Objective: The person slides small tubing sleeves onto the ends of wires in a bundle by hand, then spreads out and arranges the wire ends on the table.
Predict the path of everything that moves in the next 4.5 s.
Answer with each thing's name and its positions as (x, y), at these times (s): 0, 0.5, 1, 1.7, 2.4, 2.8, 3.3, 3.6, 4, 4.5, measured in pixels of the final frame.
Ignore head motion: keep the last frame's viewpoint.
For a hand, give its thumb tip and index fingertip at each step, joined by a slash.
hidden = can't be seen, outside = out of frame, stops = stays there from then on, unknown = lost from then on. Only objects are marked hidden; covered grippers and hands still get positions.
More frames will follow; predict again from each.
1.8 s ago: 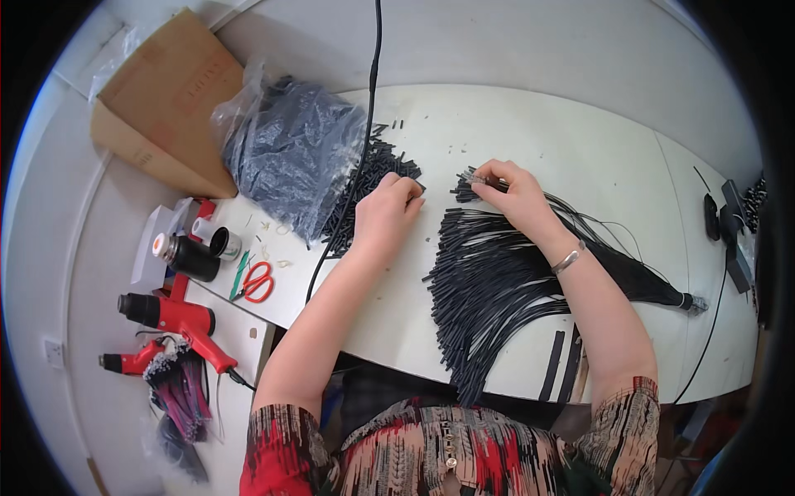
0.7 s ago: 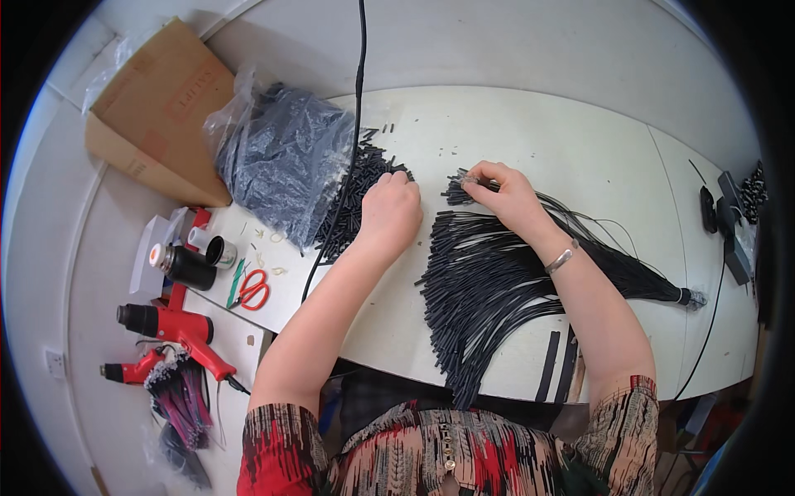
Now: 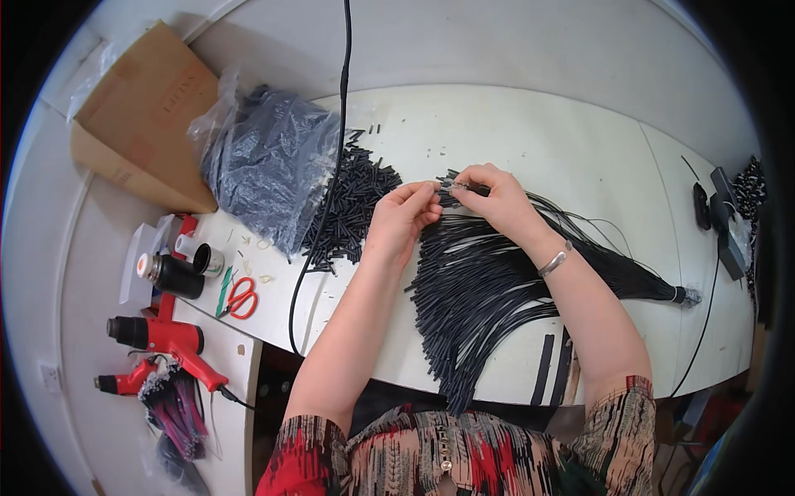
small black tubing sleeve: hidden hidden hidden hidden hidden hidden (435, 189) (441, 190) (450, 199) (447, 189)
left hand: (429, 185)/(437, 187) (442, 193)/(447, 195) (420, 177)/(440, 186) (439, 190)/(437, 184) (393, 215)/(390, 209) (401, 202)/(397, 200) (426, 187)/(436, 188) (430, 187)/(440, 190) (442, 194)/(448, 197) (427, 180)/(442, 189)

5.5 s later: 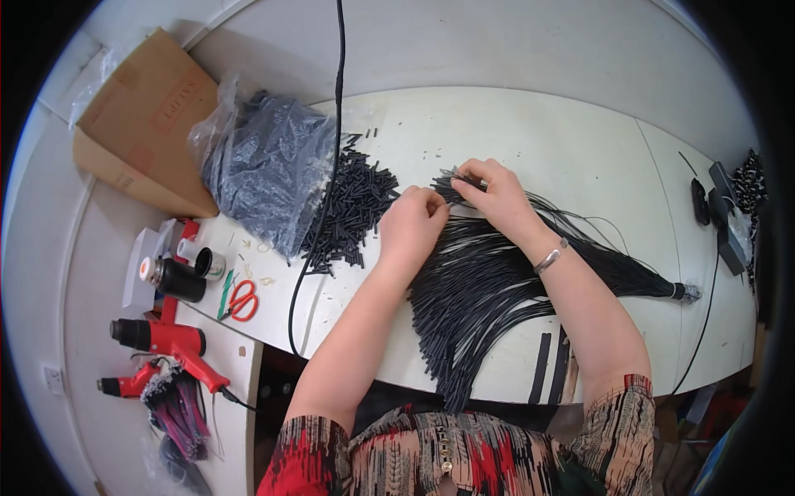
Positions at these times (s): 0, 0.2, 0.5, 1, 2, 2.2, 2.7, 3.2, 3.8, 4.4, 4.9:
small black tubing sleeve: hidden hidden hidden (396, 197) (438, 189) (441, 197) (446, 196) (444, 187) hidden hidden hidden
left hand: (443, 209)/(437, 208) (438, 203)/(434, 209) (433, 195)/(433, 206) (392, 202)/(388, 199) (427, 185)/(436, 191) (431, 188)/(439, 192) (440, 193)/(446, 198) (426, 183)/(442, 190) (417, 176)/(442, 191) (443, 206)/(436, 206) (444, 203)/(439, 197)
right hand: (455, 186)/(460, 181) (452, 199)/(454, 192) (450, 205)/(456, 198) (453, 190)/(458, 188) (452, 200)/(455, 195) (455, 205)/(459, 200) (453, 203)/(459, 201) (456, 195)/(460, 195) (454, 195)/(457, 195) (454, 185)/(459, 186) (455, 185)/(459, 186)

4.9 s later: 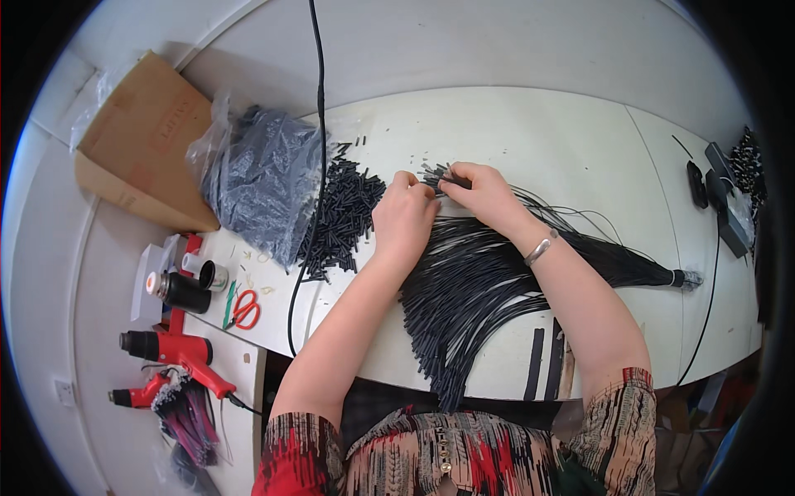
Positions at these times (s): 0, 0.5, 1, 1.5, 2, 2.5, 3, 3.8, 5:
small black tubing sleeve: hidden hidden hidden hidden (389, 198) (408, 187) (427, 197) (430, 197) (436, 196)
left hand: (435, 205)/(430, 200) (436, 200)/(429, 198) (424, 213)/(417, 209) (400, 201)/(394, 191) (385, 199)/(384, 195) (403, 190)/(401, 190) (420, 195)/(426, 202) (421, 194)/(427, 202) (423, 193)/(436, 198)
right hand: (443, 186)/(448, 187) (444, 188)/(448, 188) (443, 204)/(444, 199) stops

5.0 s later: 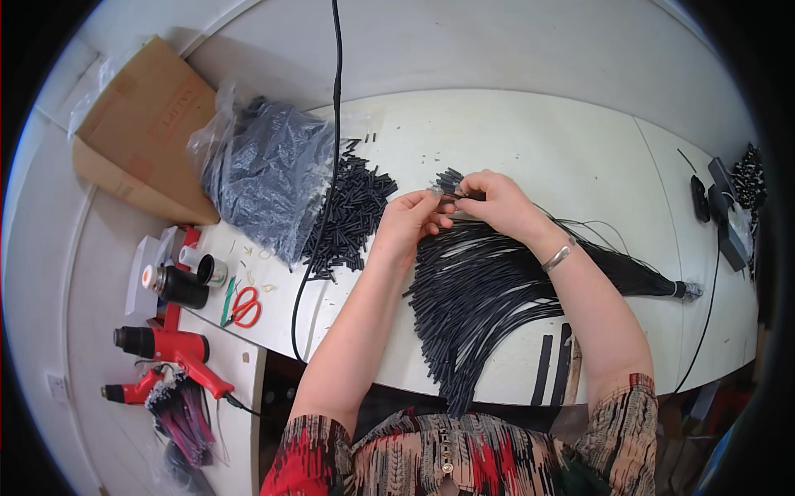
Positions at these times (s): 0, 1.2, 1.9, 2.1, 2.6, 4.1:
left hand: (436, 193)/(448, 200) (434, 200)/(434, 200) (399, 226)/(398, 219) (420, 209)/(418, 208) (424, 199)/(435, 201) (418, 191)/(438, 201)

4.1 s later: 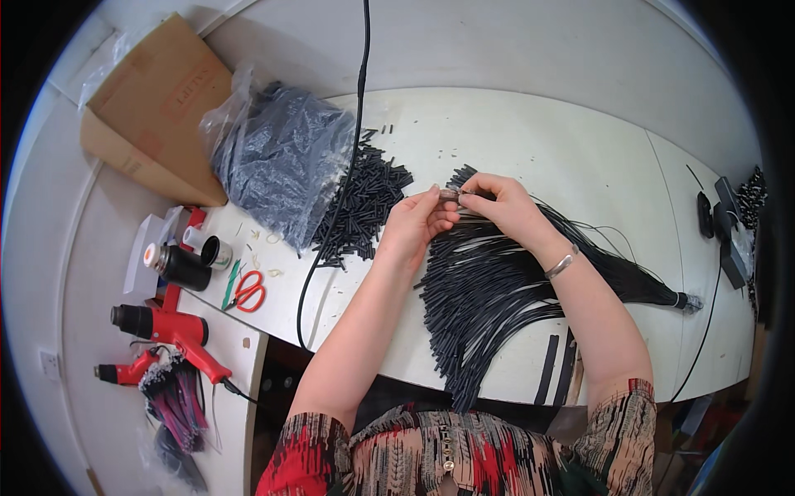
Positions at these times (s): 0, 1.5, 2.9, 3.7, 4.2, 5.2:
left hand: (433, 186)/(452, 197) (401, 199)/(397, 200) (444, 194)/(450, 202) (427, 181)/(447, 192) (438, 186)/(454, 197) (388, 187)/(391, 184)

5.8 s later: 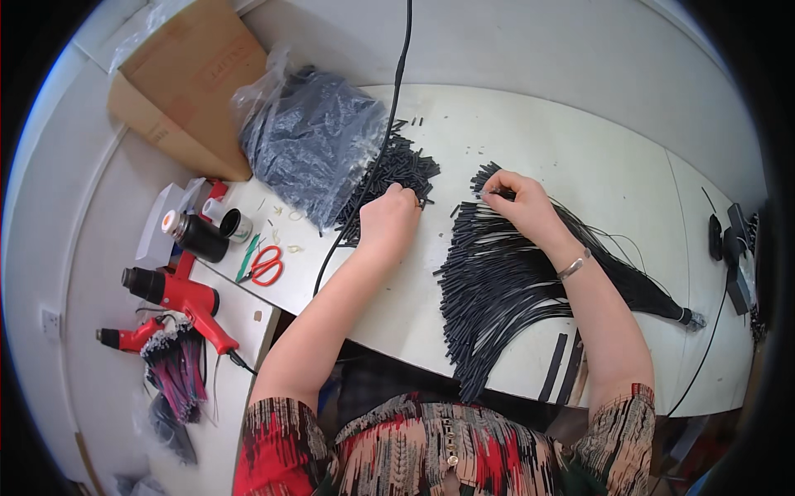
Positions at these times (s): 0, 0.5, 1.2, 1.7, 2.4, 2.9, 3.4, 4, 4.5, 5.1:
small black tubing sleeve: hidden (458, 182) (478, 197) (478, 190) (479, 194) hidden hidden hidden hidden hidden
small black tubing sleeve: hidden hidden hidden hidden hidden hidden hidden (471, 184) (479, 203) (475, 192)
left hand: (415, 208)/(408, 209) (454, 183)/(457, 187) (471, 188)/(476, 196) (459, 178)/(474, 189) (474, 193)/(474, 191) (439, 177)/(439, 174) (451, 208)/(446, 206) (462, 183)/(469, 186) (472, 193)/(477, 197) (459, 177)/(477, 187)

